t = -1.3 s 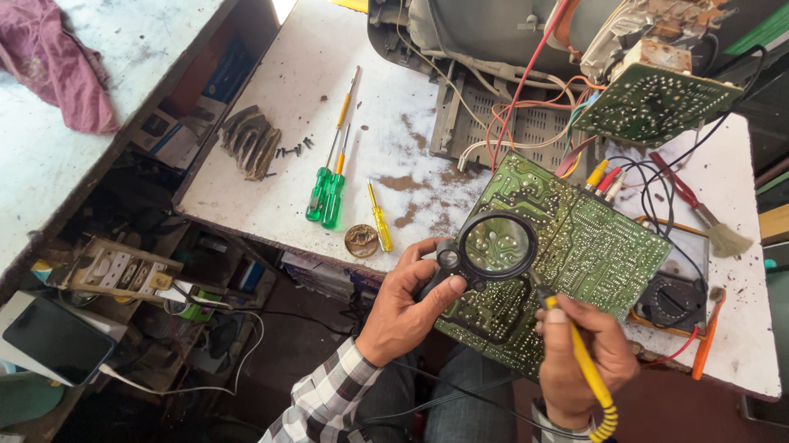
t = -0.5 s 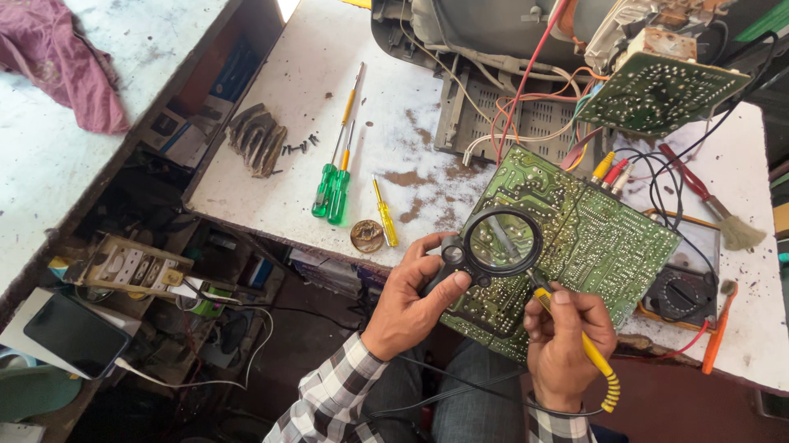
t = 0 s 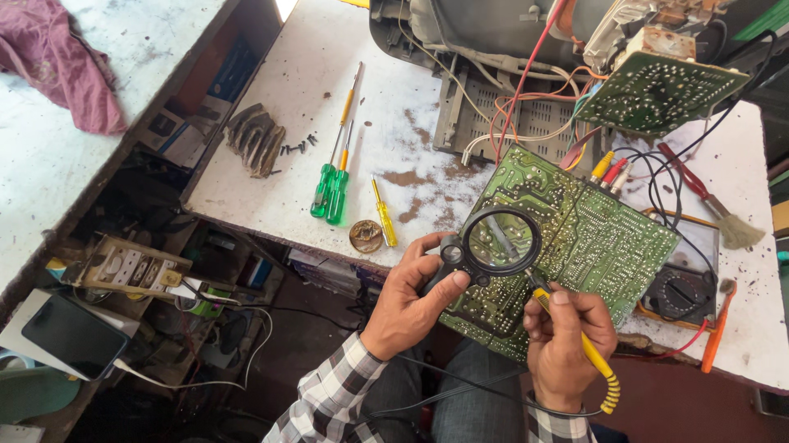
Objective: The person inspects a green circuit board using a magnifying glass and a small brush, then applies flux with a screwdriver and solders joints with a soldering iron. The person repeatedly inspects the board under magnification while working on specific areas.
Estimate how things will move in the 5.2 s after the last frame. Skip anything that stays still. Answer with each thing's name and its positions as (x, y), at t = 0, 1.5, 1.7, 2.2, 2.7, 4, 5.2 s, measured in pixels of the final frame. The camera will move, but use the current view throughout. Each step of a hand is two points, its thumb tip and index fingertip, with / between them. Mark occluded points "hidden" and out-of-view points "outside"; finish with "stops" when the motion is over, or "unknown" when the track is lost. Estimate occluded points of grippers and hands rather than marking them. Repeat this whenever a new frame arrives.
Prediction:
black magnifying glass: (488, 249) (505, 261) (504, 270) (392, 260) (513, 316) (508, 325) (533, 297)
yellow-handled soldering iron: (544, 298) (570, 330) (578, 336) (651, 376) (658, 402) (646, 410) (655, 404)
left hand: (464, 281)/(467, 269) (476, 293)/(473, 287) (473, 300)/(469, 292) (373, 291)/(394, 296) (481, 345)/(490, 338) (484, 358)/(487, 351) (513, 331)/(516, 330)
right hand: (565, 295)/(558, 293) (589, 329)/(586, 324) (600, 338)/(596, 331) (677, 389)/(657, 386) (682, 413)/(657, 416) (674, 418)/(651, 419) (684, 413)/(662, 419)

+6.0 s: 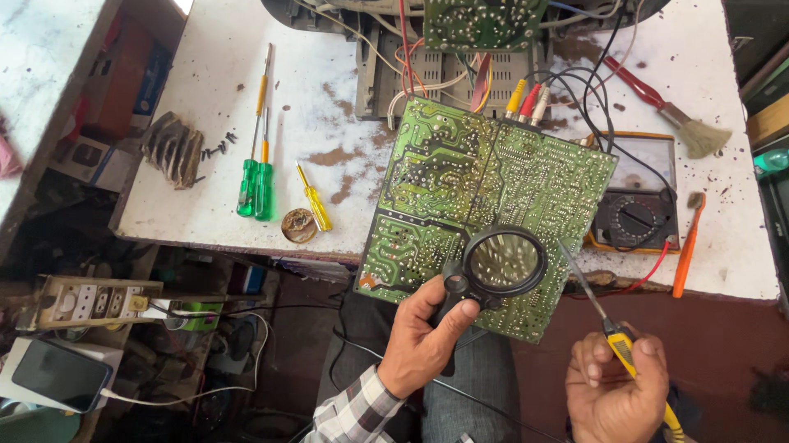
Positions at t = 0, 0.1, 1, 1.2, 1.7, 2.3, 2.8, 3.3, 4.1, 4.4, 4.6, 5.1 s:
black magnifying glass: (493, 268) (493, 272) (483, 290) (486, 295) (495, 309) stops
yellow-handled soldering iron: (620, 343) (620, 344) (619, 356) (621, 359) (628, 365) (603, 380) (574, 376) (557, 365) (551, 366) (551, 366) (549, 366) (560, 369)
left hand: (475, 306)/(480, 289) (473, 309)/(479, 293) (463, 328)/(473, 308) (465, 331)/(474, 312) (474, 343)/(481, 329) (474, 346)/(482, 331) (472, 348)/(480, 334) stops
right hand: (649, 347)/(626, 358) (648, 347)/(625, 358) (645, 364)/(626, 373) (647, 365)/(628, 376) (652, 374)/(635, 377) (625, 385)/(614, 381) (593, 381)/(585, 373) (571, 371)/(570, 359) (556, 373)/(560, 363) (555, 373)/(559, 363) (554, 374)/(558, 364) (566, 377)/(572, 368)

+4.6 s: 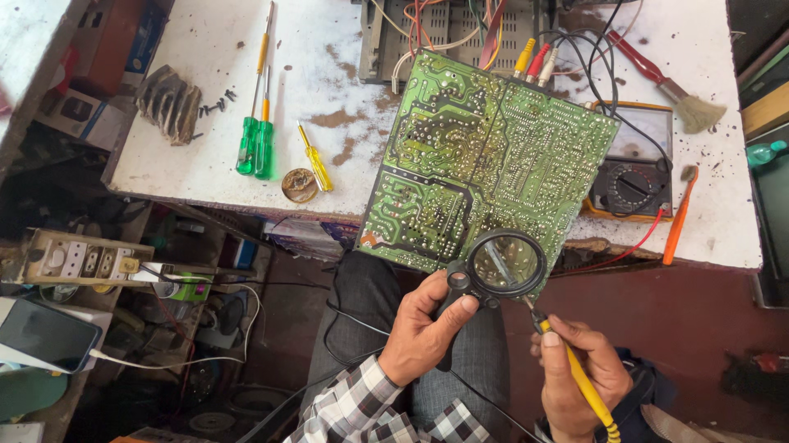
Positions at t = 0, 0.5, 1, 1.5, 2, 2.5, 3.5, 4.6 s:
yellow-handled soldering iron: (547, 327) (557, 331) (538, 335) (533, 334) (531, 333) (532, 333) (549, 328) (562, 331)
right hand: (551, 335)/(556, 324) (563, 338)/(569, 329) (540, 343)/(549, 326) (535, 339)/(541, 323) (534, 339)/(541, 323) (534, 340)/(540, 324) (556, 334)/(557, 323) (569, 339)/(572, 329)

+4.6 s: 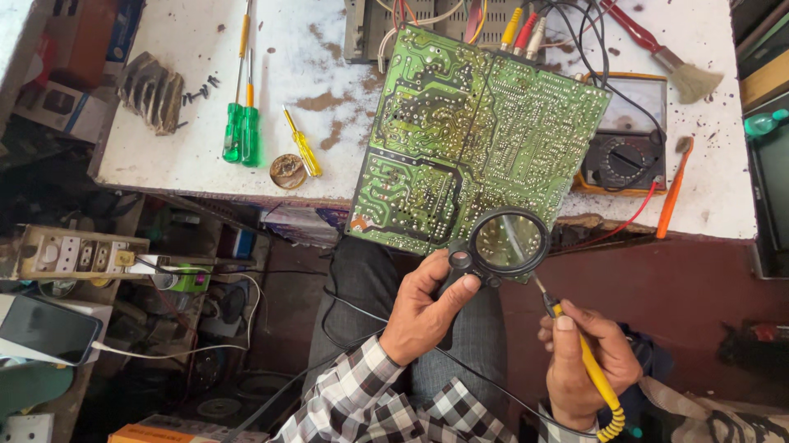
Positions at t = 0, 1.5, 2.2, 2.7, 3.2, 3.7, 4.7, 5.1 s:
yellow-handled soldering iron: (560, 311) (545, 304) (556, 305) (546, 303) (551, 305) (584, 311) (571, 310) (557, 302)
right hand: (567, 319)/(570, 309) (550, 309)/(555, 298) (558, 309)/(564, 298) (553, 307)/(558, 296) (557, 310)/(561, 299) (591, 317)/(596, 310) (578, 319)/(583, 310) (563, 309)/(570, 300)

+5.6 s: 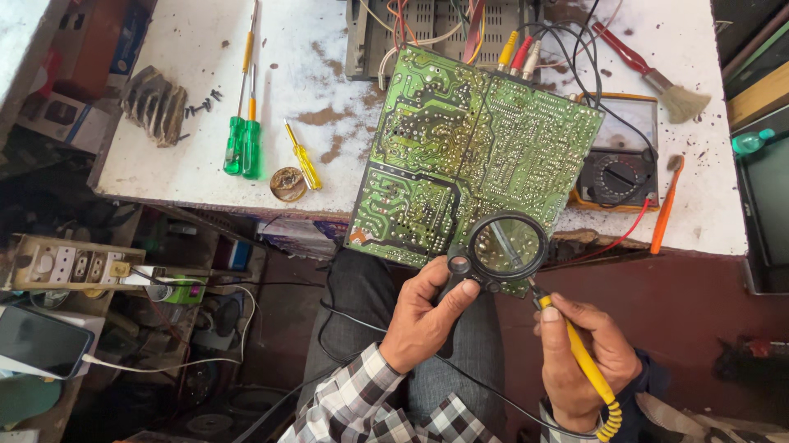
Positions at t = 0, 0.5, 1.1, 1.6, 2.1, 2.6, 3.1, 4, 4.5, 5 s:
black magnifying glass: (496, 252) (495, 253) (493, 253) (492, 255) (480, 258) (446, 308) (410, 293) (416, 231) stops
yellow-handled soldering iron: (547, 304) (542, 305) (542, 305) (549, 314) (559, 320) (562, 319) (542, 320) (534, 308) (507, 287) (504, 283)
left hand: (474, 287)/(482, 276) (472, 287)/(480, 277) (470, 287)/(479, 277) (470, 289)/(478, 279) (459, 295)/(468, 282) (425, 336)/(427, 340) (393, 324)/(405, 314) (401, 265)/(413, 248) stops
right hand: (552, 311)/(558, 301) (547, 309)/(556, 297) (547, 309)/(554, 296) (557, 322)/(564, 312) (567, 328)/(575, 318) (583, 324)/(575, 328) (558, 326)/(556, 323) (550, 312)/(548, 307) (525, 281)/(518, 280) (522, 277)/(515, 276)

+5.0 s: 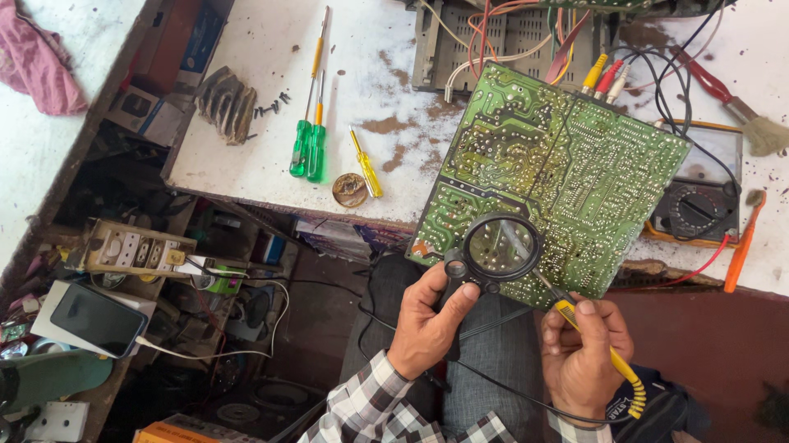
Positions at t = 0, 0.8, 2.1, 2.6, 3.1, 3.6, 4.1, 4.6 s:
black magnifying glass: (491, 253) (492, 253) (491, 254) (489, 254) (466, 283) (262, 318) (236, 324) (239, 318)
yellow-handled soldering iron: (565, 309) (564, 313) (560, 313) (575, 318) (556, 330) (291, 261) (234, 136) (223, 142)
left hand: (475, 288)/(482, 271) (475, 288)/(482, 272) (473, 288)/(482, 271) (473, 289)/(480, 272) (444, 320)/(457, 317) (267, 342)/(286, 337) (232, 350)/(250, 341) (233, 344)/(252, 335)
right hand: (586, 305)/(576, 302) (585, 309)/(576, 307) (580, 310)/(573, 307) (598, 314)/(589, 312) (577, 335)/(577, 320) (292, 291)/(291, 254) (236, 173)/(228, 141) (233, 175)/(218, 150)

